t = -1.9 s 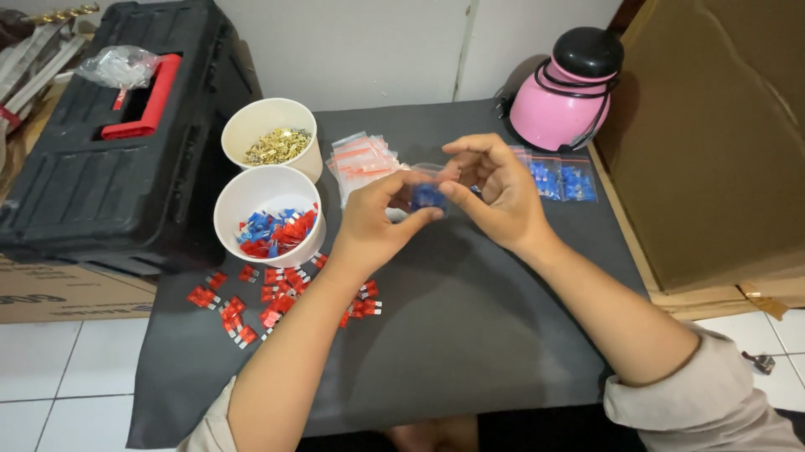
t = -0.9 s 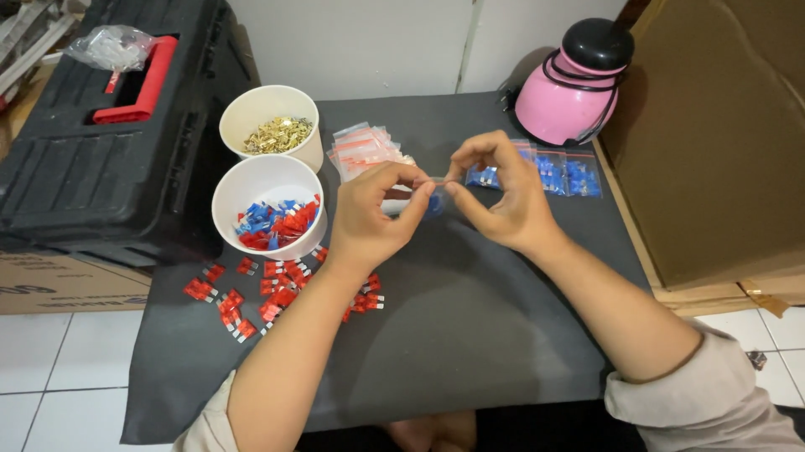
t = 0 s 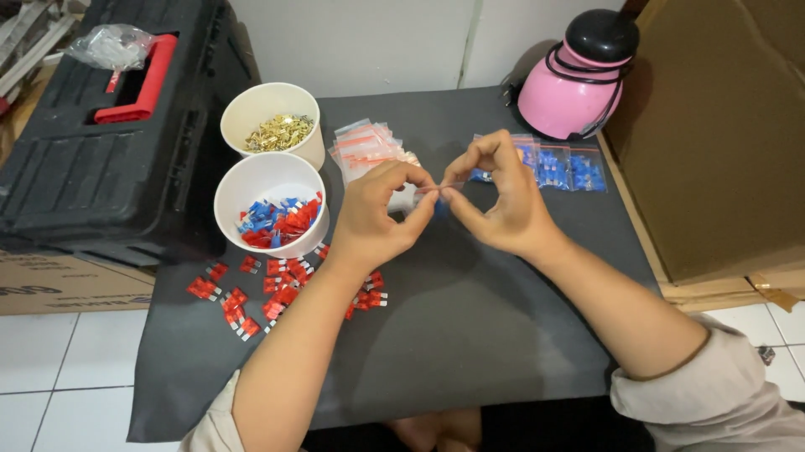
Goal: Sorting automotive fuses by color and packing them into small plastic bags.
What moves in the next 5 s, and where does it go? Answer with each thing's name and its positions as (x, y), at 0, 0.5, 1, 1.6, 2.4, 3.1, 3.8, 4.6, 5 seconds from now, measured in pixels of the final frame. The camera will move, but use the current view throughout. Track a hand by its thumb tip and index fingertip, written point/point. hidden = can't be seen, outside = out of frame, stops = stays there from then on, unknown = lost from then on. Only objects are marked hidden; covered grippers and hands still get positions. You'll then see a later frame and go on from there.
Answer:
small zip bag of blue fuses: (439, 198) (435, 195) (439, 168) (507, 145) (577, 166) (558, 167) (556, 165) (555, 178) (555, 178)
left hand: (433, 192)/(432, 191) (430, 177)/(422, 181) (437, 184)/(425, 142) (489, 169)/(480, 128) (560, 180)/(566, 161) (533, 184)/(539, 165) (530, 186)/(535, 165) (488, 131)/(504, 97) (143, 183)/(160, 150)
right hand: (443, 190)/(467, 168) (443, 174)/(479, 165) (442, 183)/(467, 141) (510, 166)/(556, 118) (582, 155)/(578, 139) (568, 160)/(566, 146) (554, 172)/(555, 152) (468, 210)/(466, 185) (372, 238)/(365, 206)

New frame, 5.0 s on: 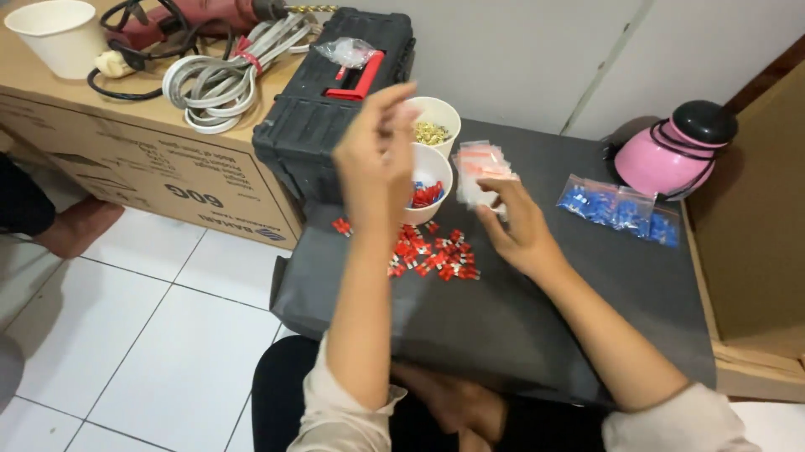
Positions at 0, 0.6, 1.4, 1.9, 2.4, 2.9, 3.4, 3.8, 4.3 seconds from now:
white paper cup of red and blue fuses: (425, 183) (416, 183) (414, 183) (415, 171) (417, 172) (419, 171) (418, 173) (420, 170) (432, 168)
left hand: (407, 114)/(415, 100) (380, 196)/(377, 180) (378, 198)/(377, 186) (372, 192)/(370, 179) (365, 194)/(370, 181) (361, 192)/(369, 181) (362, 189)/(370, 182) (363, 190)/(373, 185) (410, 212)/(410, 200)
right hand: (479, 206)/(480, 183) (442, 192)/(449, 143) (443, 196)/(437, 165) (431, 199)/(452, 149) (432, 203)/(452, 153) (440, 189)/(456, 149) (433, 201)/(453, 151) (441, 191)/(458, 148) (465, 167)/(469, 145)

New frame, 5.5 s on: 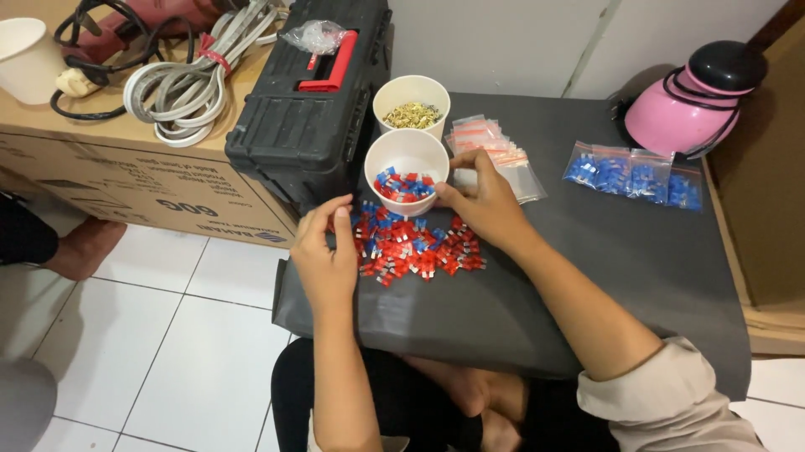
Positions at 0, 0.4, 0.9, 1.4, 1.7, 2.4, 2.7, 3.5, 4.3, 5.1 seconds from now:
blue blade fuse: hidden hidden hidden hidden (346, 224) (509, 271) (517, 264) (580, 240) (580, 243) (587, 244)
blue blade fuse: hidden hidden hidden hidden hidden (537, 266) (554, 267) (606, 244) (604, 251) (608, 251)
left hand: (339, 209)/(352, 198) (353, 227)/(354, 210) (352, 226)/(354, 226) (344, 224)/(347, 223) (339, 224)/(342, 224) (516, 280)/(518, 273) (537, 308)/(530, 269) (599, 298)/(591, 244) (596, 303)/(586, 247) (370, 257)/(371, 238)
right hand: (437, 186)/(456, 164) (411, 227)/(410, 213) (389, 255)/(382, 235) (380, 255)/(382, 248) (389, 242)/(389, 236) (548, 263)/(543, 254) (549, 298)/(548, 269) (611, 273)/(603, 249) (607, 275)/(613, 247) (467, 247)/(451, 233)

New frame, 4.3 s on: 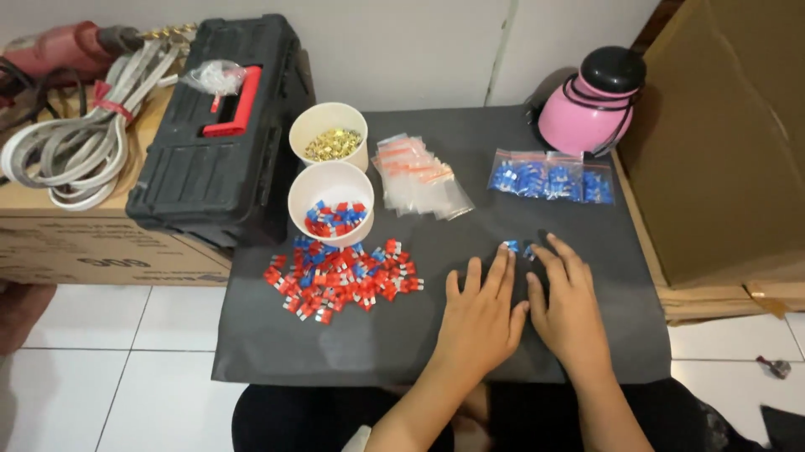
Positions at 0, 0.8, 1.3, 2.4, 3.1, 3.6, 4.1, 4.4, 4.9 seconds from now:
blue blade fuse: hidden hidden hidden (481, 275) (515, 267) stops
blue blade fuse: hidden hidden hidden (493, 275) (529, 273) stops
left hand: (525, 305)/(510, 253) (301, 292)/(301, 272) (308, 285)/(307, 279) (493, 303)/(487, 286) (527, 303)/(524, 277) (529, 289)/(515, 250) (521, 301)/(516, 260) (412, 291)/(409, 264) (300, 277)/(301, 261)
right hand: (533, 277)/(535, 248) (401, 266)/(385, 254) (392, 257)/(383, 248) (508, 300)/(498, 281) (541, 275)/(533, 272) (542, 269)/(541, 252) (540, 271)/(542, 247) (510, 287)/(503, 268) (369, 275)/(360, 257)

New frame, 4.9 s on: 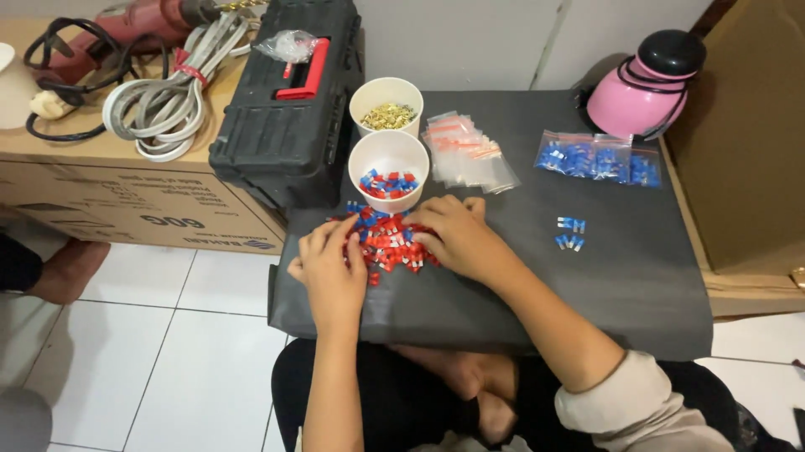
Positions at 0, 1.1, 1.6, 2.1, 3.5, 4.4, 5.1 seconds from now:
blue blade fuse: hidden (495, 267) (540, 257) (560, 255) stops
blue blade fuse: hidden (515, 258) (558, 276) (583, 266) (581, 254) stops
left hand: (356, 236)/(358, 221) (492, 278)/(503, 270) (552, 303)/(548, 260) (565, 295)/(564, 257) (367, 244)/(363, 227) (357, 237)/(357, 228) (410, 245)/(405, 248)
right hand: (417, 240)/(409, 223) (523, 256)/(517, 247) (571, 279)/(572, 263) (584, 279)/(582, 269) (452, 250)/(448, 233) (429, 239)/(424, 227) (457, 239)/(449, 230)

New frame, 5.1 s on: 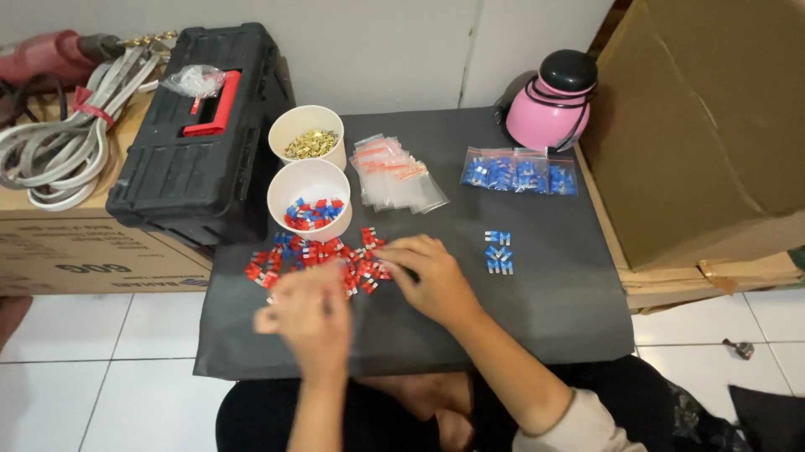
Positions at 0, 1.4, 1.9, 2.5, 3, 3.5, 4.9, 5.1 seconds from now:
left hand: (335, 275)/(329, 278) (480, 278)/(471, 247) (382, 282)/(372, 264) (283, 259)/(278, 255) (238, 257)/(242, 254) (255, 261)/(254, 256) (489, 281)/(472, 234) (451, 264)/(434, 226)
right hand: (382, 264)/(374, 255) (492, 275)/(515, 224) (422, 269)/(425, 222) (290, 266)/(288, 261) (282, 250)/(288, 254) (346, 252)/(348, 246) (516, 256)/(525, 218) (482, 265)/(479, 225)

